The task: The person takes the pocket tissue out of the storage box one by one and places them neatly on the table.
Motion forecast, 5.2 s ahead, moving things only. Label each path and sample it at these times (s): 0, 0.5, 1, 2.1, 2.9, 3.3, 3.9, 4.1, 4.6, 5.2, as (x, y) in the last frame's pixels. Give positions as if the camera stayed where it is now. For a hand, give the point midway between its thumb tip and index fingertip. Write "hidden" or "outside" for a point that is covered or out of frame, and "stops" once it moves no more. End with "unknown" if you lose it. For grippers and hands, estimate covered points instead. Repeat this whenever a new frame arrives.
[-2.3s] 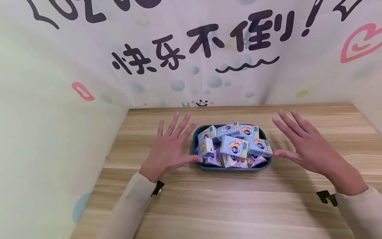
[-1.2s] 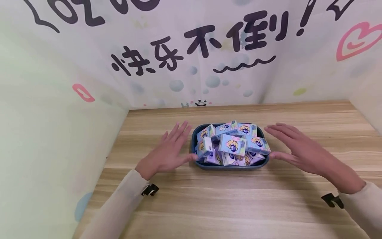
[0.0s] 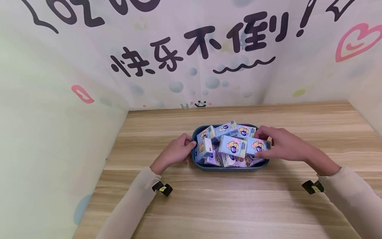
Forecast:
blue pocket tissue pack: (257, 147) (262, 141) (271, 123) (263, 122) stops
blue pocket tissue pack: (233, 147) (233, 147) (233, 147) (233, 147) (233, 147) (233, 147) (247, 153) (246, 152) (252, 145) (279, 120)
right hand: (255, 147) (262, 136) (274, 120) (267, 122) (264, 123) (261, 138) (247, 153) (247, 151) (255, 141) (285, 118)

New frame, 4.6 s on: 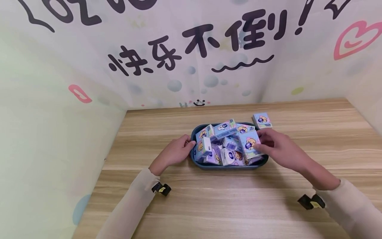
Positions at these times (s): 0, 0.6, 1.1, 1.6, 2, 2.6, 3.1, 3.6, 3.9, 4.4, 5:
blue pocket tissue pack: (251, 144) (278, 119) (282, 120) (278, 120) stops
blue pocket tissue pack with white cartoon: (225, 128) (225, 128) (225, 128) (225, 128) (225, 128) (225, 128) (225, 128) (224, 129) (228, 130) (235, 129) (265, 119)
right hand: (254, 139) (283, 116) (288, 117) (283, 119) (283, 121) (281, 114) (248, 117) (226, 124) (226, 128) (236, 126) (268, 115)

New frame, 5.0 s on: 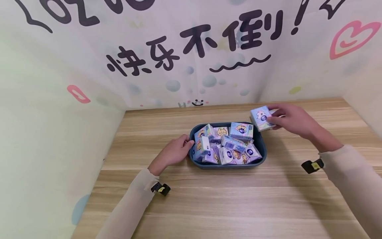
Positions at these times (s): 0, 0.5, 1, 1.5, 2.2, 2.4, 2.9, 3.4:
blue pocket tissue pack with white cartoon: (263, 118) (292, 114) (291, 118) (289, 118) stops
right hand: (266, 114) (297, 112) (297, 115) (294, 116) (289, 114) (277, 116) (247, 125) (239, 131)

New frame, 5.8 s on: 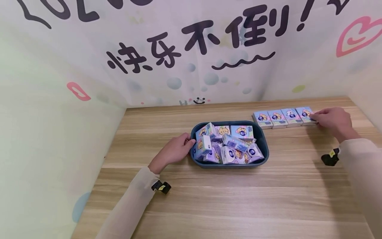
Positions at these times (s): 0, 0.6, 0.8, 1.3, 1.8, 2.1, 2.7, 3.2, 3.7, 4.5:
blue pocket tissue pack: (235, 143) (235, 143) (235, 143) (235, 143) (235, 143) (235, 143) (261, 131) (271, 136) (269, 136) (270, 139)
right hand: (313, 117) (281, 115) (262, 122) (237, 139) (234, 141) (234, 139) (263, 127) (275, 132) (271, 136) (258, 128)

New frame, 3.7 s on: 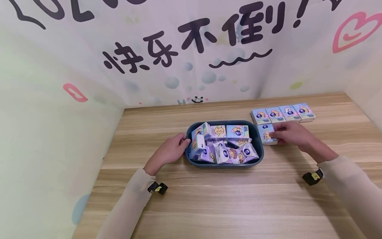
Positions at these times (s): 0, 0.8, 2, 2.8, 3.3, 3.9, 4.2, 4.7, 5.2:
blue pocket tissue pack: (238, 132) (238, 132) (236, 133) (236, 135) (242, 129) (271, 125) (284, 127) (282, 131) (281, 132)
right hand: (269, 134) (257, 126) (236, 135) (233, 133) (242, 124) (273, 119) (287, 121) (287, 128) (274, 124)

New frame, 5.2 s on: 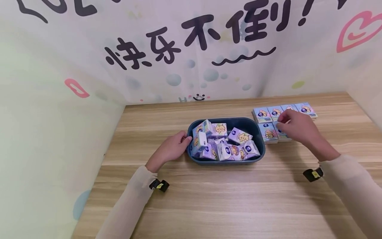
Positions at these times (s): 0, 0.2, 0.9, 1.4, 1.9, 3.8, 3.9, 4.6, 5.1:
blue pocket tissue pack: (199, 142) (199, 142) (199, 142) (200, 141) (202, 147) hidden (300, 129) stops
right hand: (277, 124) (261, 124) (217, 128) (197, 134) (200, 142) unknown

